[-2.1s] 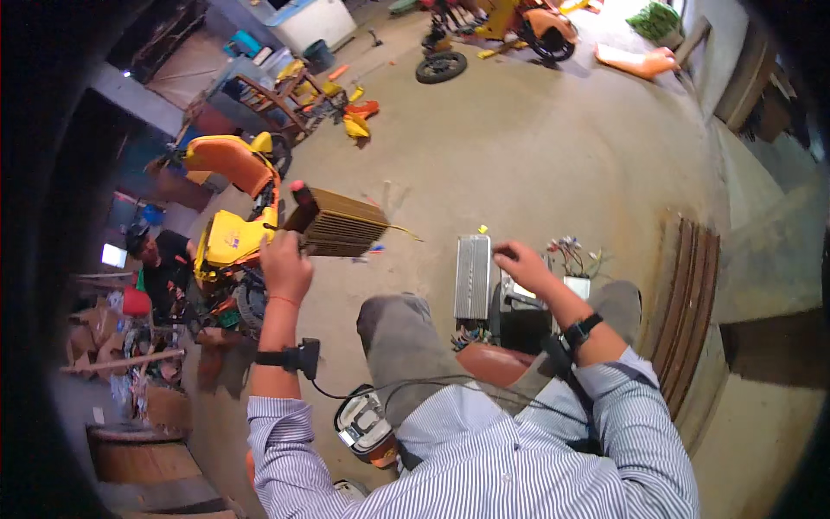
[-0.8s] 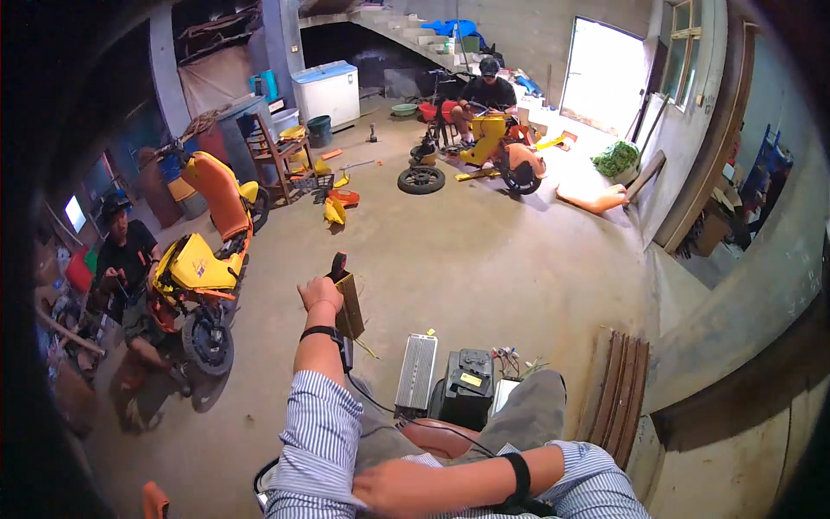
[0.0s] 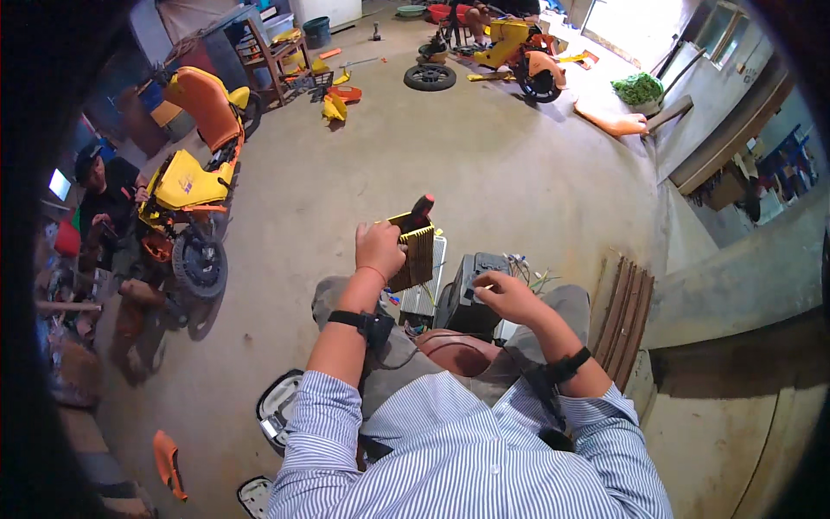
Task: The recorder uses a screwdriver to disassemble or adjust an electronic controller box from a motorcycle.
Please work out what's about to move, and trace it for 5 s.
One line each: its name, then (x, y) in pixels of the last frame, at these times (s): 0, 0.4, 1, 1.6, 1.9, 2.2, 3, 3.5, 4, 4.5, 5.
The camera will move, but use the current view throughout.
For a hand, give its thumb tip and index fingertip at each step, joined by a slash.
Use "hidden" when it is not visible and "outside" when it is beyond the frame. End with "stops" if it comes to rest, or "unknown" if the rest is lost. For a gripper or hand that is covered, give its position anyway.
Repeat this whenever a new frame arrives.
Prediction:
gold finned controller box: (411, 253) (423, 251) (392, 214) (352, 320) (373, 345) (379, 349) (385, 356) (387, 357) (395, 358) (387, 349) (388, 352)
black and red screwdriver: (420, 211) (433, 223) (444, 176) (383, 277) (403, 301) (410, 305) (449, 376) (437, 373) (453, 387) (439, 382) (448, 364)
left hand: (401, 246)/(396, 240) (408, 256)/(407, 250) (375, 238)/(334, 159) (352, 370)/(309, 302) (381, 392)/(318, 321) (395, 395)/(324, 325) (414, 398)/(344, 340) (416, 398)/(346, 339) (420, 398)/(352, 344) (414, 386)/(353, 335) (420, 390)/(358, 336)
right hand: (477, 291)/(476, 284) (465, 278)/(473, 252) (395, 273)/(395, 203) (393, 358)/(365, 294) (411, 370)/(377, 324) (421, 378)/(385, 331) (509, 463)/(475, 324) (443, 425)/(441, 320) (429, 427)/(404, 376) (405, 414)/(394, 375) (396, 394)/(405, 347)

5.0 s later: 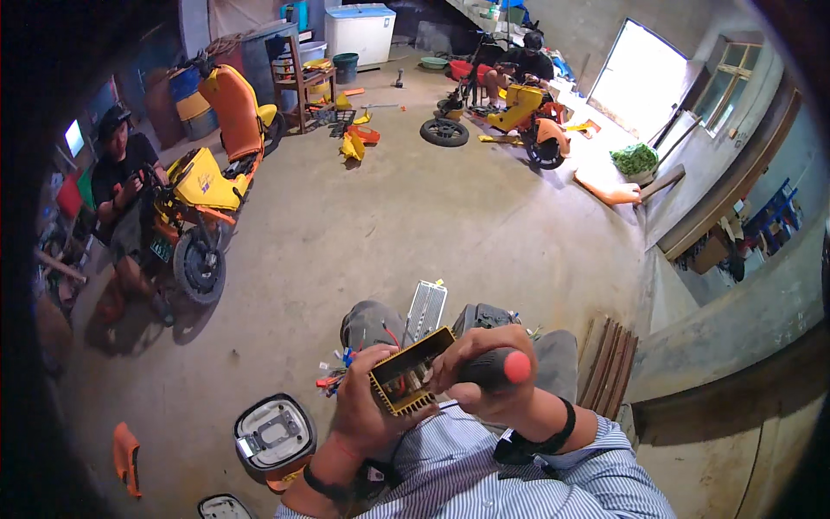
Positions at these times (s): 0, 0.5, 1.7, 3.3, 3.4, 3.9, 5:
gold finned controller box: (412, 372) (418, 373) (415, 384) (401, 388) (404, 388) (424, 379) (403, 395)
black and red screwdriver: (490, 370) (506, 365) (537, 364) (453, 365) (457, 363) (515, 372) (397, 381)
right hand: (440, 397)/(451, 355) (477, 389)/(486, 340) (539, 403)/(526, 330) (423, 386)/(440, 345) (427, 385)/(442, 344) (510, 445)/(505, 352) (422, 392)/(381, 360)

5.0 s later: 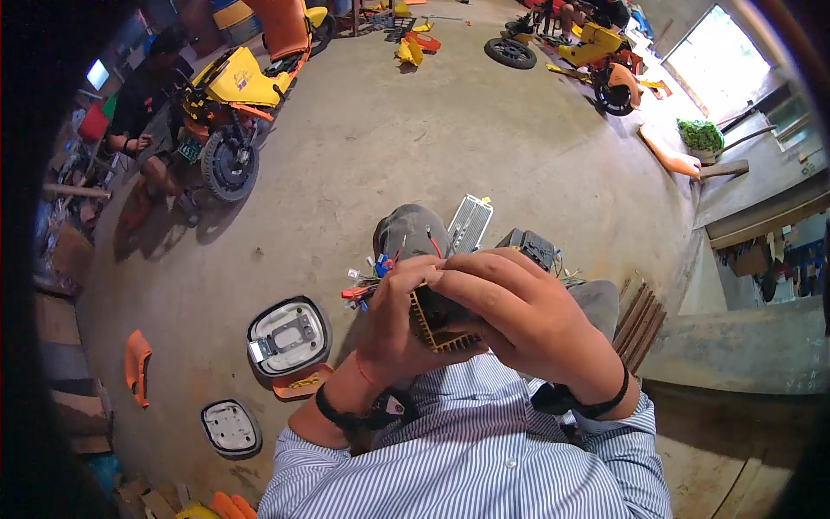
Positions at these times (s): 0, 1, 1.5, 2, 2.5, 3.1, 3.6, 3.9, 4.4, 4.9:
gold finned controller box: (445, 320) (442, 310) (446, 311) (454, 315) (451, 310) (475, 292) (467, 161) (502, 64) (439, 180) (430, 212)
black and red screwdriver: (447, 306) (439, 296) (450, 295) (461, 301) (459, 295) (655, 175) (589, 215) (592, 242) (584, 237) (576, 235)
left hand: (481, 344)/(440, 270) (475, 334)/(430, 261) (482, 334)/(438, 259) (488, 336)/(449, 263) (484, 330)/(446, 260) (462, 328)/(438, 264) (466, 191)/(445, 139) (497, 49)/(471, 36) (426, 161)/(418, 181) (420, 202)/(419, 215)
right hand: (471, 323)/(435, 278) (448, 323)/(428, 262) (451, 320)/(440, 268) (463, 320)/(455, 274) (464, 322)/(447, 263) (695, 185)/(683, 171) (609, 211)/(606, 212) (616, 247)/(606, 247) (607, 244)/(599, 243) (603, 237)/(595, 239)

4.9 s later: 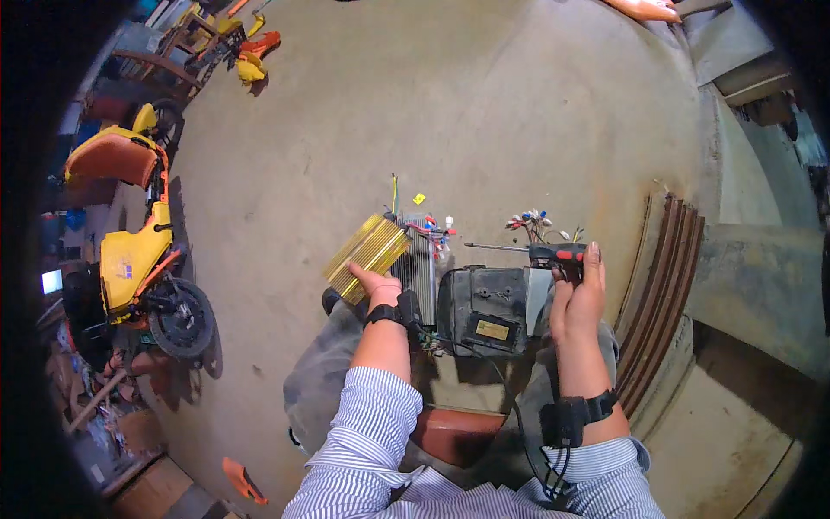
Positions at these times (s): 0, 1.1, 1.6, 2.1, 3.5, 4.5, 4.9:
gold finned controller box: (367, 257) (405, 265) (367, 242) (206, 212) (325, 500) outside (363, 518)
black and red screwdriver: (551, 254) (543, 256) (550, 255) (577, 274) hidden outside outside
black end cover with yellow label: (492, 330) (492, 330) (492, 330) (492, 330) (480, 294) outside outside
left hand: (346, 263)/(359, 262) (391, 281)/(410, 278) (346, 252)/(357, 245) (165, 276)/(173, 236) outside/(288, 496) outside/(310, 499) outside/(315, 496)
right hand: (596, 247)/(584, 246) (591, 248)/(577, 250) (597, 243)/(581, 244) (608, 241)/(600, 241) (501, 287)/(501, 273) outside outside

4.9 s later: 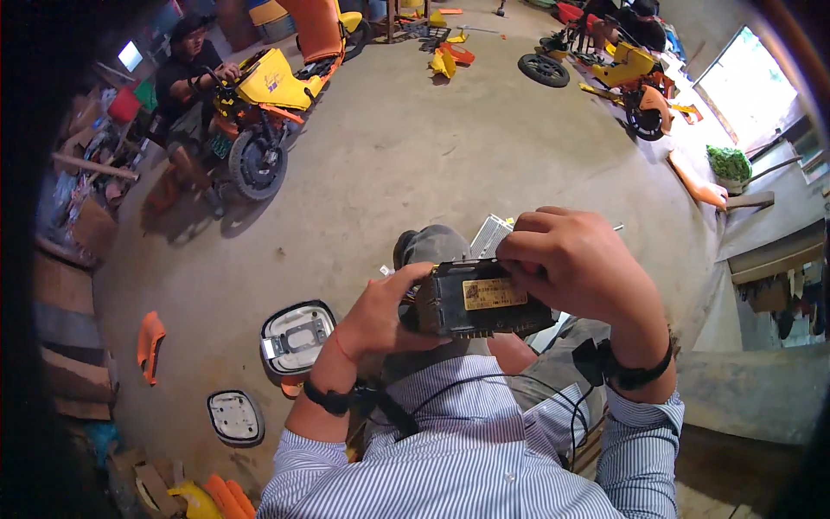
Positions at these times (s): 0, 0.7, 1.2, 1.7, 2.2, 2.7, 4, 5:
gold finned controller box: (456, 319) (466, 330) (466, 314) (453, 301) (440, 326) (446, 331) (445, 328) (476, 323)
black and red screwdriver: (615, 230) (607, 241) (555, 259) (536, 284) (528, 306) (536, 307) (539, 310) (561, 301)
black end cover with yellow label: (493, 295) (489, 307) (472, 289) (454, 275) (436, 303) (439, 310) (436, 310) (480, 306)
left hand: (441, 341)/(437, 268) (447, 356)/(440, 263) (452, 327)/(420, 245) (424, 302)/(404, 233) (407, 320)/(387, 256) (404, 329)/(390, 263) (407, 328)/(385, 261) (474, 365)/(445, 290)
right hand: (518, 272)/(521, 261) (516, 288)/(514, 276) (515, 275)/(521, 245) (502, 289)/(504, 236) (496, 314)/(501, 255) (502, 323)/(505, 249) (501, 330)/(510, 257) (527, 314)/(526, 260)

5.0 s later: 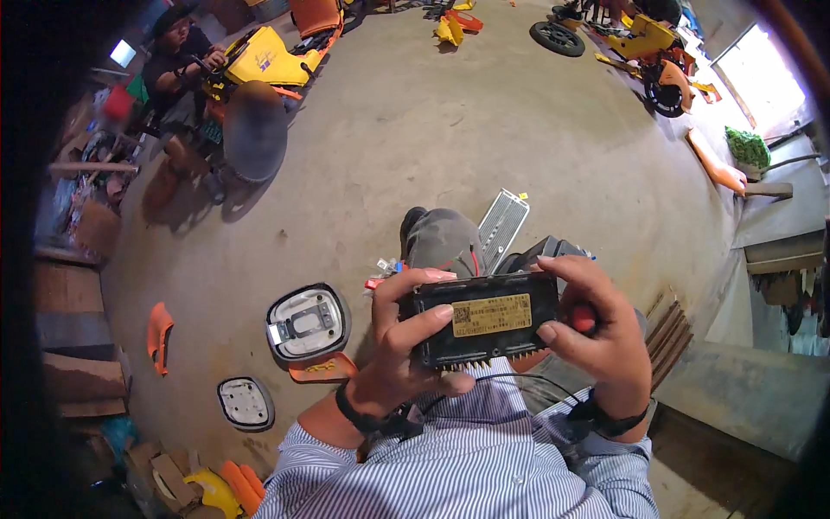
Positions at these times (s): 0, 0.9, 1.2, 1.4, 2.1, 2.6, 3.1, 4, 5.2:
gold finned controller box: (482, 344) (477, 342) (465, 328) (462, 318) (448, 283) (435, 263) (436, 263) (440, 264) (445, 263)
black and red screwdriver: (581, 317) (552, 288) (542, 278) (535, 263) (609, 236) (599, 251) (595, 248) stops
black end cover with yellow label: (489, 317) (481, 313) (465, 294) (459, 282) (393, 258) (379, 221) (381, 222) (388, 220) (395, 223)
left hand: (479, 386)/(447, 307) (476, 366)/(432, 299) (447, 352)/(404, 278) (460, 360)/(418, 264) (409, 322)/(351, 243) (396, 280)/(338, 210) (389, 278)/(340, 213) (396, 277)/(344, 211) (408, 278)/(352, 211)
right hand: (541, 330)/(543, 267) (519, 292)/(522, 264) (501, 294)/(505, 252) (491, 280)/(495, 239) (624, 213)/(623, 217) (602, 232)/(605, 239) (593, 230)/(599, 234) (592, 230)/(597, 236) (603, 234)/(606, 242)

